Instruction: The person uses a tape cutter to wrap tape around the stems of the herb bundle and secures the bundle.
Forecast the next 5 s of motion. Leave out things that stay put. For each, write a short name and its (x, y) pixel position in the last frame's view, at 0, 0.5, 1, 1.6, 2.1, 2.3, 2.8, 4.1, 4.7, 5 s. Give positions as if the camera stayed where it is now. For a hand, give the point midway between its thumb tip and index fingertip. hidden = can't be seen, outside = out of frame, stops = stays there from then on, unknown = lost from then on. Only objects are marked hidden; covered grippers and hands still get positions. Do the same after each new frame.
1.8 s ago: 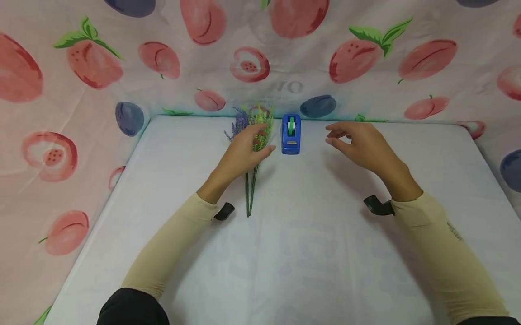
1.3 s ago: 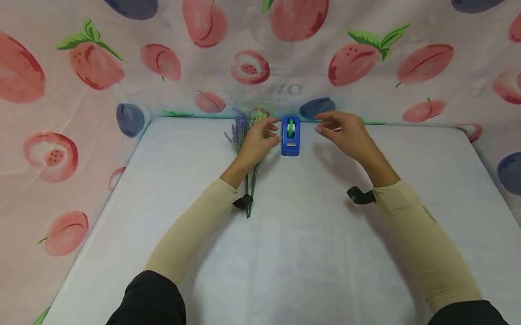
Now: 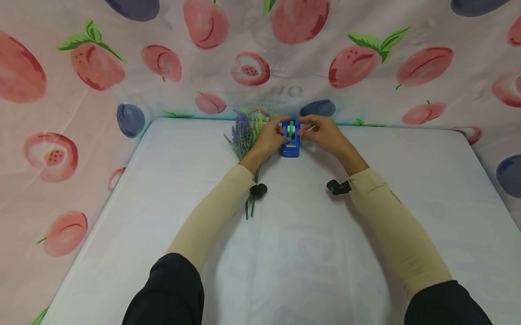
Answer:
right hand: (299, 127) (293, 127) (291, 129) (292, 129) (293, 131) (293, 132) (293, 131) (294, 134) (294, 139) (294, 140)

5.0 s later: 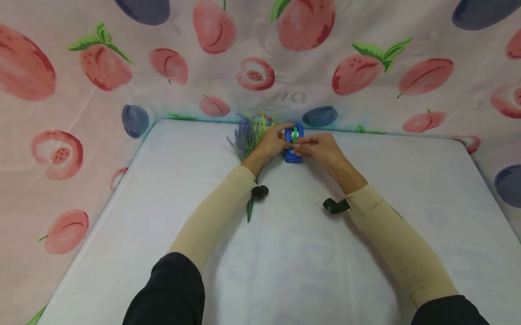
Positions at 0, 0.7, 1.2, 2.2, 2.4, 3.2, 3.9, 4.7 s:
right hand: (296, 145) (297, 144) (299, 146) (299, 149) (299, 149) (302, 153) (299, 161) (297, 162)

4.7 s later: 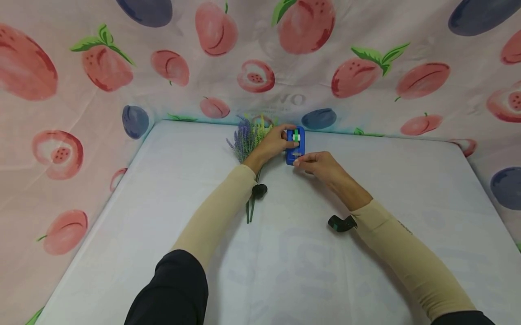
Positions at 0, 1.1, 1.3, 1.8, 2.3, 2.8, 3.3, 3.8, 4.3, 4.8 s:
strip of clear tape: (296, 154) (295, 152) (295, 152) (296, 155) (296, 156) (297, 158) (297, 161) (298, 163) (297, 165) (296, 169)
right hand: (297, 163) (295, 160) (295, 160) (297, 163) (297, 167) (297, 172) (297, 175) (298, 177) (297, 181) (295, 188)

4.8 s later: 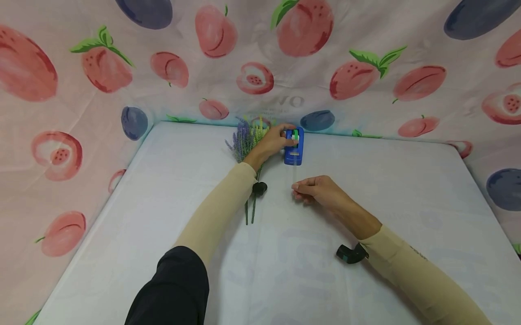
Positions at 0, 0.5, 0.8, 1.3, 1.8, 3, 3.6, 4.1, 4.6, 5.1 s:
purple and green herb bundle: (247, 154) (247, 154) (247, 154) (247, 154) (247, 154) (255, 160) (256, 159) (261, 159) (294, 140) (329, 141)
left hand: (298, 135) (299, 135) (298, 132) (292, 140) (270, 154) (259, 186) (249, 184) (257, 195) (270, 188) (285, 178)

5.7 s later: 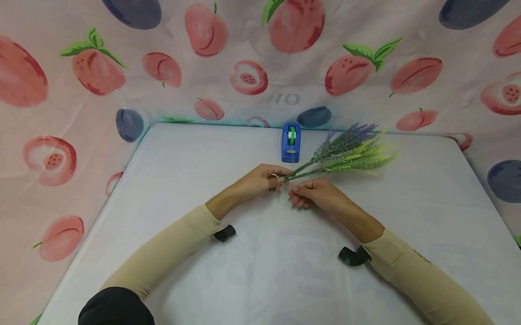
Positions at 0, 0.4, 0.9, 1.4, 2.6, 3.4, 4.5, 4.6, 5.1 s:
purple and green herb bundle: (335, 159) (340, 168) (343, 169) (346, 170) (357, 183) (356, 181) (352, 171) stops
right hand: (292, 191) (292, 189) (293, 182) (299, 184) (307, 181) (305, 179) (303, 174) stops

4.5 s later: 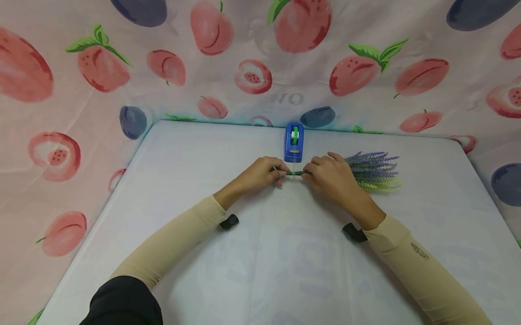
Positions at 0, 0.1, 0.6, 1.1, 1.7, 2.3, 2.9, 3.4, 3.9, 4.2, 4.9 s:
purple and green herb bundle: (355, 172) (355, 172) (354, 173) (355, 170) (355, 171) (354, 168) (354, 167) (354, 163) stops
left hand: (289, 175) (289, 174) (288, 172) (288, 169) (287, 168) (287, 169) (287, 166) (287, 163) stops
right hand: (306, 174) (306, 174) (306, 172) (305, 169) (306, 169) (305, 169) (305, 168) (306, 164) (305, 165) (305, 163) (305, 158)

